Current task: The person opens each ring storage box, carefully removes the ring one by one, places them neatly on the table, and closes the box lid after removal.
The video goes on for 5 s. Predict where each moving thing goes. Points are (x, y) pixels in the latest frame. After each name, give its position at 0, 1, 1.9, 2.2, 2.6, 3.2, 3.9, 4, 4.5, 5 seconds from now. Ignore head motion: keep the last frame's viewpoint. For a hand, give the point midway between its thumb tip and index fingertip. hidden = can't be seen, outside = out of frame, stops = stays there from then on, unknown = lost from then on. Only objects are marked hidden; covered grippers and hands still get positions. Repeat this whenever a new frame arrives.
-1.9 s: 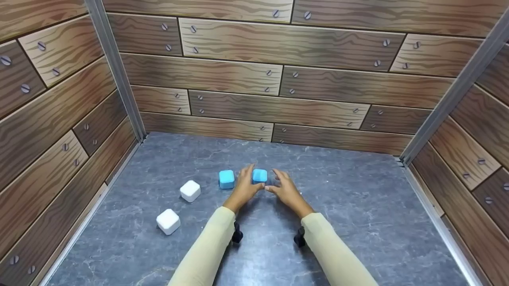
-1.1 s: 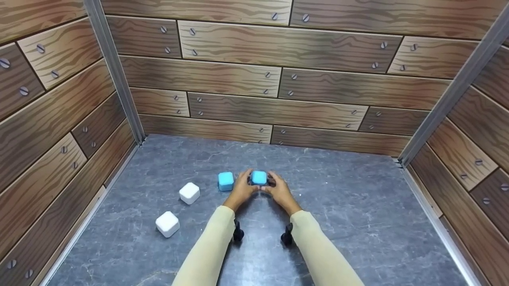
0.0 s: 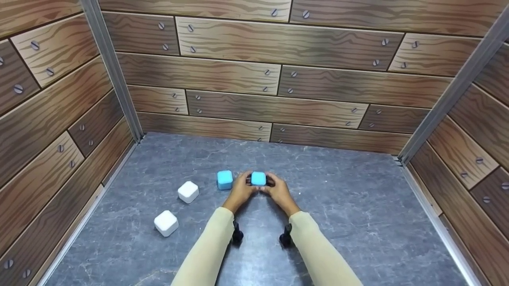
blue ring box: (258, 179) (258, 188) (246, 196) (242, 200) (237, 205) (230, 210) (224, 216) (223, 216) (221, 219) (220, 219)
left hand: (263, 182) (261, 190) (251, 200) (247, 203) (242, 209) (234, 214) (229, 219) (228, 220) (226, 221) (225, 222)
right hand: (270, 182) (269, 191) (259, 200) (255, 203) (250, 208) (243, 213) (238, 218) (237, 219) (235, 221) (234, 223)

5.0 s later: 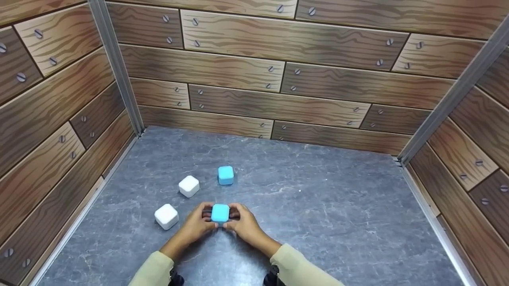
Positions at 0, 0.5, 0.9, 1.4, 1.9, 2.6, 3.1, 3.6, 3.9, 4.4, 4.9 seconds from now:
right hand: (234, 218) (233, 213) (232, 214) (232, 213) (232, 211) (233, 208) (232, 207) (232, 207) (233, 204) (235, 201) (237, 207)

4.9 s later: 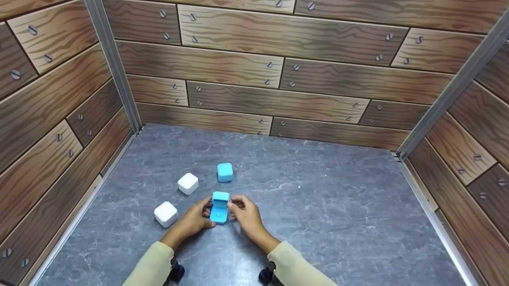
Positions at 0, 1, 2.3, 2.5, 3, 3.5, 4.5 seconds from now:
small silver ring: (219, 214) (220, 214) (221, 214) (221, 213) (219, 221) (216, 237) (212, 244)
right hand: (237, 203) (228, 216) (229, 214) (230, 214) (228, 223) (224, 236) (223, 243)

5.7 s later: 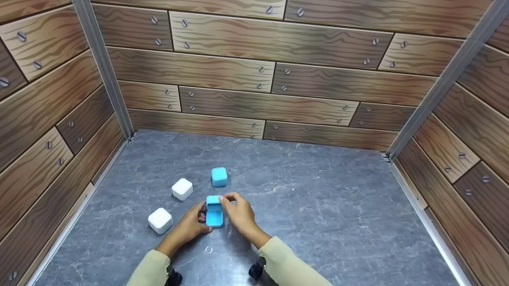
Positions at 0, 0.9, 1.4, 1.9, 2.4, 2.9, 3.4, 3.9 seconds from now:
left hand: (219, 217) (218, 216) (218, 217) (219, 218) (220, 219) (220, 220) (221, 219) (220, 201)
right hand: (229, 199) (228, 201) (228, 204) (227, 206) (227, 213) (225, 217) (226, 216) (232, 199)

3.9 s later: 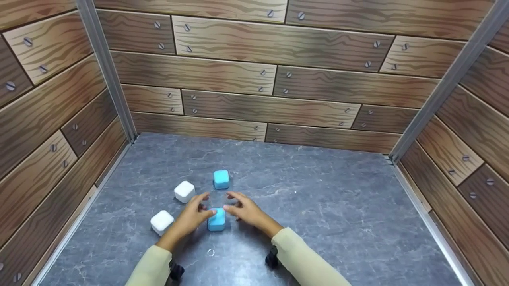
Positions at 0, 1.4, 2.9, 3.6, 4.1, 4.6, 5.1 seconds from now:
blue ring box: (221, 180) (221, 177) (233, 185) (241, 191) (248, 196) (252, 200) (256, 205)
left hand: (222, 204) (227, 177) (239, 189) (247, 195) (254, 200) (257, 205) (260, 210)
right hand: (234, 202) (236, 179) (245, 186) (252, 193) (259, 199) (263, 204) (266, 209)

